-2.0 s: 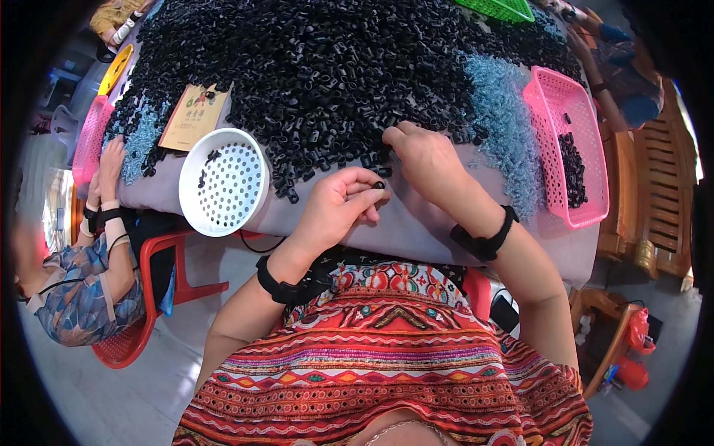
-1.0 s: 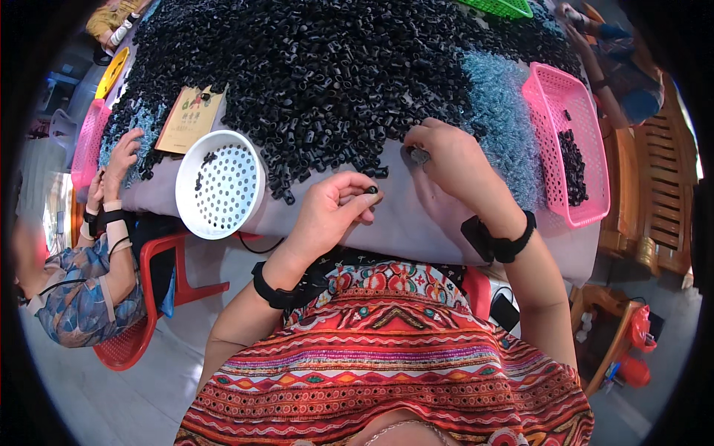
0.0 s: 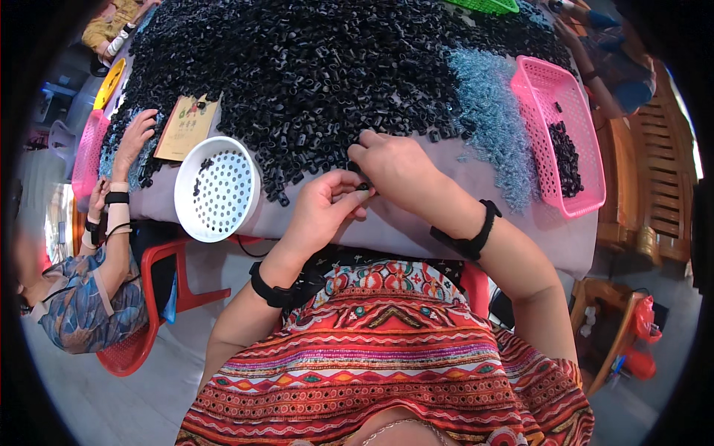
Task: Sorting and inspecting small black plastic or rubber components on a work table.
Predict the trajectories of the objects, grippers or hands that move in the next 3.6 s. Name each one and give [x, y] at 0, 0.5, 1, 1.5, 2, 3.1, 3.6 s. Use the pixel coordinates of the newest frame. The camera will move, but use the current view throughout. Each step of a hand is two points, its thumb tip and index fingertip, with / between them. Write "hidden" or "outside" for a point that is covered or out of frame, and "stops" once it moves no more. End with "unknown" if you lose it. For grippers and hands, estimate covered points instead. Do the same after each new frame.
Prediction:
small black plastic clip: [364, 187] [364, 186] [378, 177] [382, 176] [387, 174] [395, 187] [400, 196]
left hand: [362, 192]/[366, 184] [362, 191]/[367, 185] [379, 184]/[383, 177] [380, 184]/[387, 179] [383, 183]/[391, 177] [394, 195]/[397, 197] [401, 202]/[399, 203]
right hand: [370, 180]/[364, 160] [372, 183]/[368, 167] [388, 181]/[382, 173] [398, 185]/[390, 168] [404, 186]/[397, 171] [399, 208]/[408, 190] [405, 219]/[413, 198]

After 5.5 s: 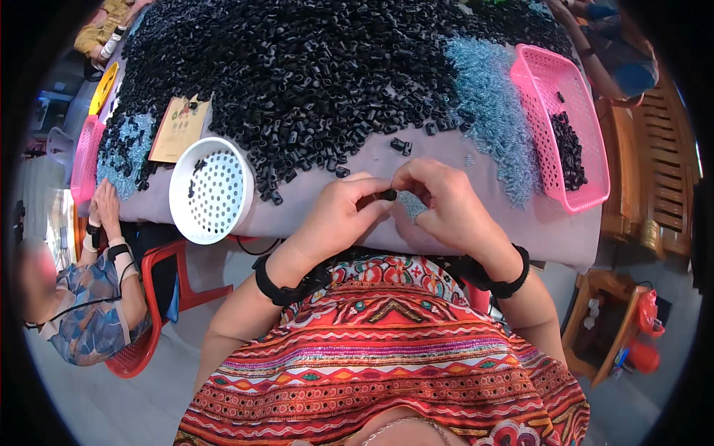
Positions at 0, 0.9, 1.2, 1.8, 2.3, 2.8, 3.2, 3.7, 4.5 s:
small black plastic clip: [388, 195] [386, 197] [386, 203] [389, 210] [366, 182] [366, 189] [339, 178] [343, 178] [360, 169]
left hand: [386, 205]/[391, 189] [385, 208]/[391, 190] [384, 211]/[389, 193] [389, 218]/[393, 210] [366, 195]/[369, 180] [365, 199]/[369, 183] [341, 189]/[344, 172] [345, 186]/[347, 171] [358, 174]/[364, 168]
right hand: [416, 206]/[401, 183] [408, 209]/[394, 173] [404, 212]/[391, 174] [409, 219]/[388, 185] [377, 158]/[369, 140] [377, 167]/[368, 154] [392, 160]/[384, 150] [374, 165]/[361, 152] [378, 175]/[361, 159]

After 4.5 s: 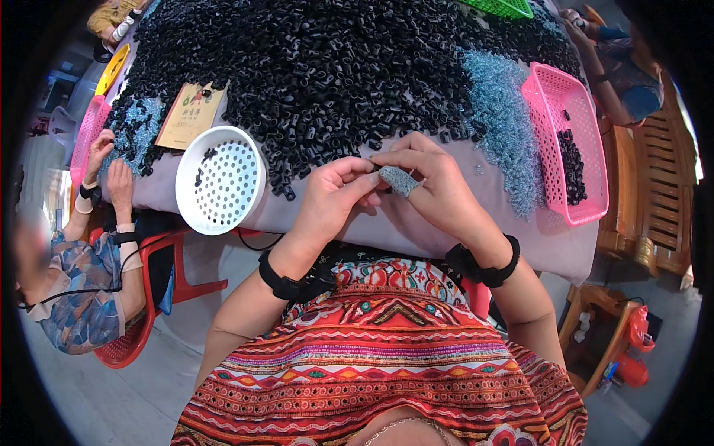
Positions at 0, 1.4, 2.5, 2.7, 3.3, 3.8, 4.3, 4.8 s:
small black plastic clip: [376, 169] [400, 192] [553, 156] hidden hidden hidden hidden hidden
left hand: [373, 175]/[379, 169] [402, 199]/[401, 212] [368, 179]/[369, 178] [362, 181]/[365, 171] [384, 196]/[380, 185] [383, 198]/[388, 184] [382, 186]/[382, 181] [383, 184]/[390, 178]
right hand: [394, 177]/[379, 160] [404, 214]/[412, 193] [533, 162]/[549, 163] [572, 163]/[584, 166] [482, 176]/[477, 158] [483, 182]/[474, 164] [470, 173]/[470, 160] [456, 183]/[460, 174]

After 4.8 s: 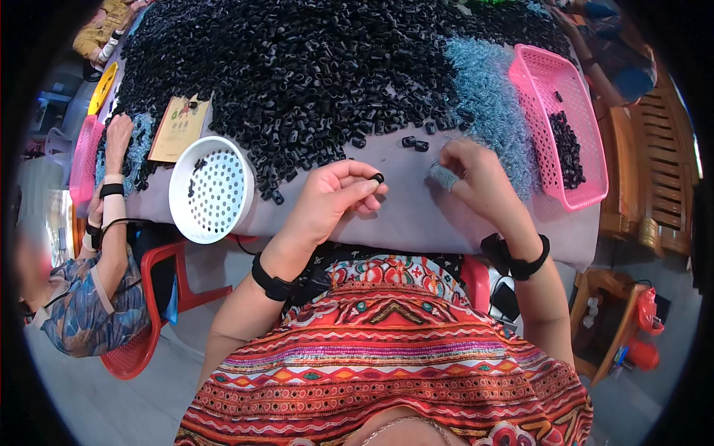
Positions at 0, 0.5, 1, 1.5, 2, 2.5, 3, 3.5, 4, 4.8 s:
small black plastic clip: [377, 178] [389, 196] [386, 202] [363, 208] [343, 185] [357, 177] [345, 164] [346, 163] [379, 184] [375, 173]
left hand: [370, 181]/[378, 175] [383, 202]/[389, 190] [383, 209]/[388, 197] [364, 210]/[372, 201] [341, 192]/[347, 180] [355, 187]/[361, 177] [347, 176]/[351, 163] [343, 170]/[347, 159] [375, 194]/[380, 184] [375, 178]/[378, 169]
right hand: [446, 174]/[449, 165] [411, 207]/[412, 192] [402, 215]/[407, 203] [374, 205]/[379, 197] [358, 177]/[350, 158] [399, 163]/[388, 152] [391, 170]/[382, 158] [391, 169]/[382, 159] [380, 181]/[371, 167] [386, 177]/[375, 158]

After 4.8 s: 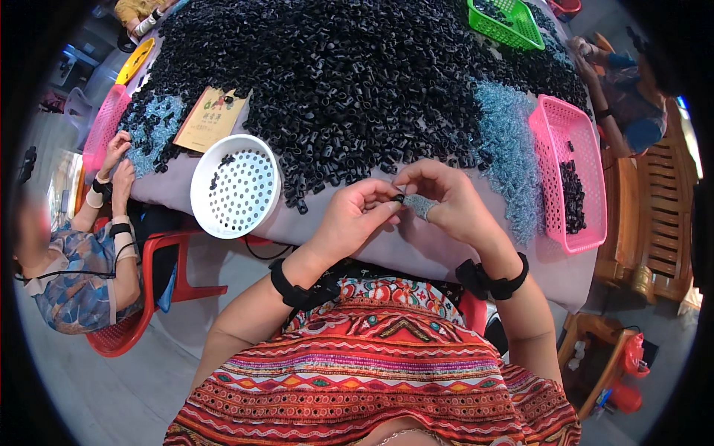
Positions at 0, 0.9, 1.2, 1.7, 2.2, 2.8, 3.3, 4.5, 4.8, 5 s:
small black plastic clip: [399, 198] [374, 190] [397, 182] [398, 170] [400, 175] [398, 180] [397, 178] hidden hidden hidden
left hand: [398, 203]/[402, 195] [369, 195]/[374, 187] [398, 190]/[404, 184] [398, 181]/[406, 176] [393, 179]/[402, 181] [393, 185]/[402, 183] [393, 178]/[403, 176] [379, 171]/[382, 159] [380, 173]/[374, 164] [373, 173]/[371, 164]
right hand: [408, 204]/[401, 185] [416, 185]/[410, 177] [410, 186]/[407, 174] [406, 172]/[405, 166] [428, 195]/[406, 164] [430, 195]/[404, 172] [403, 194]/[404, 177] [506, 194]/[508, 180] [469, 186]/[465, 176] [477, 185]/[472, 177]

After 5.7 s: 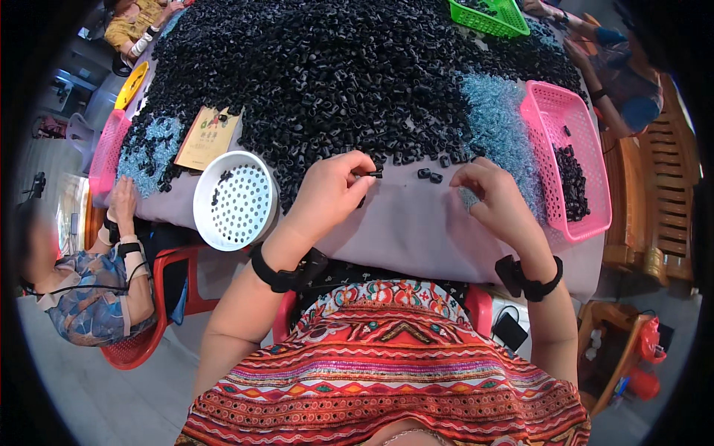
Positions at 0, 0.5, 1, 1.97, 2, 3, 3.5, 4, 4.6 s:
small black plastic clip: [375, 175] [382, 176] [388, 190] [377, 201] [377, 201] [357, 187] [357, 185] [352, 190] [350, 191]
left hand: [368, 180]/[370, 170] [375, 180]/[379, 172] [386, 193]/[391, 186] [372, 203]/[379, 197] [372, 203]/[379, 197] [355, 192]/[361, 185] [355, 190]/[361, 183] [350, 194]/[356, 186] [348, 196]/[352, 189]
right hand: [481, 202]/[460, 184] [396, 183]/[391, 169] [403, 195]/[393, 177] [391, 210]/[369, 191] [391, 212]/[368, 192] [401, 167]/[388, 156] [408, 165]/[390, 151] [406, 171]/[388, 156] [409, 176]/[398, 167]

